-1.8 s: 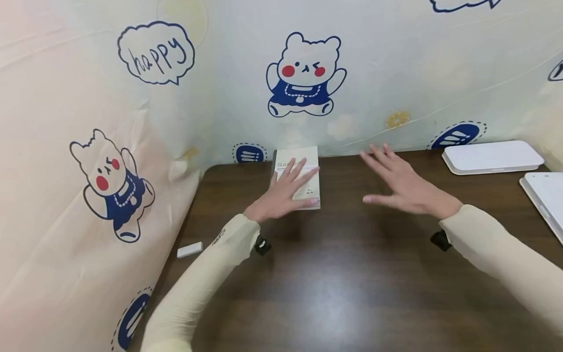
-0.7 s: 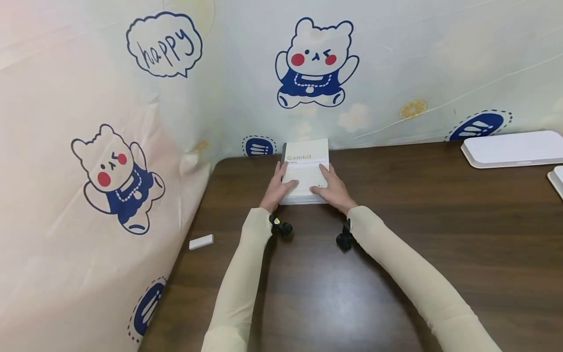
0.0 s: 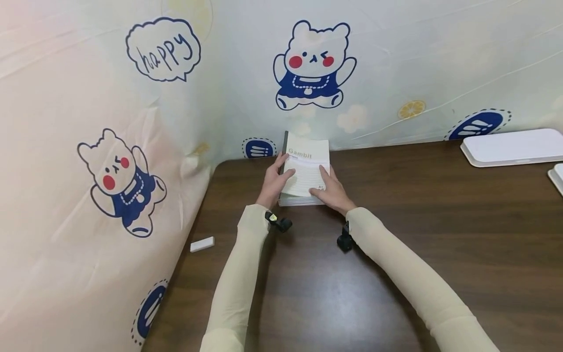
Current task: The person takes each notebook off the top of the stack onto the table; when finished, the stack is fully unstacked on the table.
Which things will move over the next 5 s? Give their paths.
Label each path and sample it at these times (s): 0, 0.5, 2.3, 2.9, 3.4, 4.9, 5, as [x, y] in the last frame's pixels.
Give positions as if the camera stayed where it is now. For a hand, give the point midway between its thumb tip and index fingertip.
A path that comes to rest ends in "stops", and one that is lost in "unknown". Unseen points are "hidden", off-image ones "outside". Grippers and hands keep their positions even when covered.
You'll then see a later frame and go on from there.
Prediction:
beige Gambit notebook: [306, 165] [301, 164] [256, 179] stops
green Gambit notebook: hidden hidden [304, 170] [304, 170] [304, 170] [368, 159] [367, 162]
left hand: [283, 162] [277, 167] [240, 170] [285, 172] [284, 172] unknown

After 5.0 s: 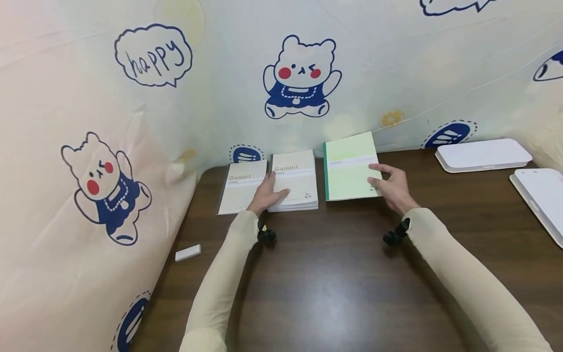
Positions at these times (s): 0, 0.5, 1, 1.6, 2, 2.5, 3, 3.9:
green Gambit notebook: [353, 167] [345, 177] stops
beige Gambit notebook: [294, 178] [294, 178] [294, 178] [294, 178] [294, 178] [293, 177] [299, 179] [368, 167]
right hand: [362, 173] [354, 182] [353, 183] [296, 180] [295, 183] [297, 183] [306, 183] [378, 172]

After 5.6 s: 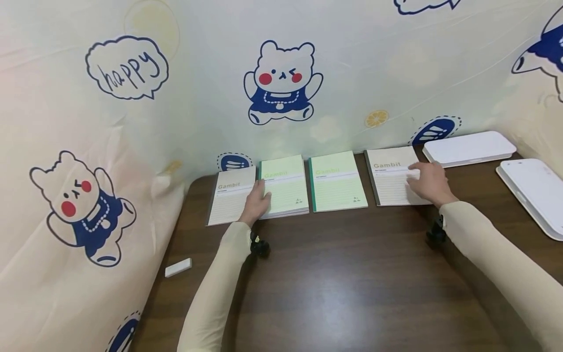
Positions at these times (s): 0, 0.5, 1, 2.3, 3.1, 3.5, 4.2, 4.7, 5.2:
green Gambit notebook: [283, 183] [283, 183] [283, 183] [282, 181] [258, 185] [229, 234] [224, 259] stops
right hand: [395, 171] [300, 183] [286, 192] stops

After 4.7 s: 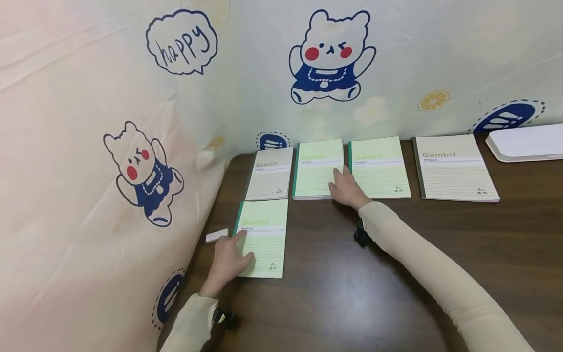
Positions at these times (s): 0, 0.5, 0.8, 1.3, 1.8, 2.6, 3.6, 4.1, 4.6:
green Gambit notebook: [318, 167] [318, 167] [318, 167] [318, 167] [318, 167] [327, 170] [333, 236] [317, 239] [317, 238]
left hand: [240, 243] [242, 236] [275, 188] [298, 173] [299, 174] [293, 173] stops
right hand: [325, 175] [326, 175] [325, 175] [325, 175] [322, 178] [335, 171] [341, 238] [324, 245] [324, 244]

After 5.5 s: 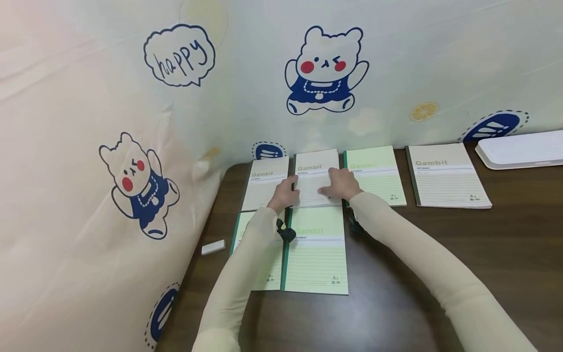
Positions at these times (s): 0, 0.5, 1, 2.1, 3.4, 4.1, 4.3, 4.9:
beige Gambit notebook: [317, 177] [317, 177] [318, 176] [397, 192] [392, 252] stops
right hand: [317, 184] [318, 186] [319, 185] [407, 190] [396, 247] [319, 187] stops

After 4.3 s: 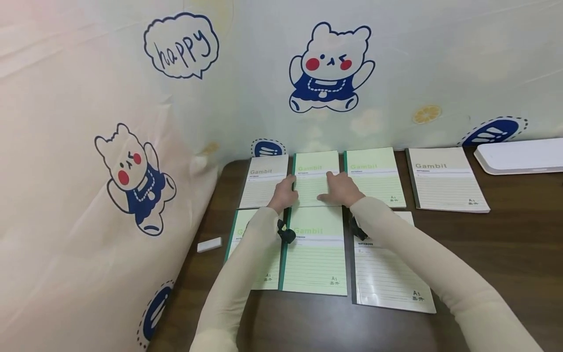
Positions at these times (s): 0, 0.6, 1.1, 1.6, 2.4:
right hand: [316, 187] [317, 186] [321, 184] [324, 177] unknown

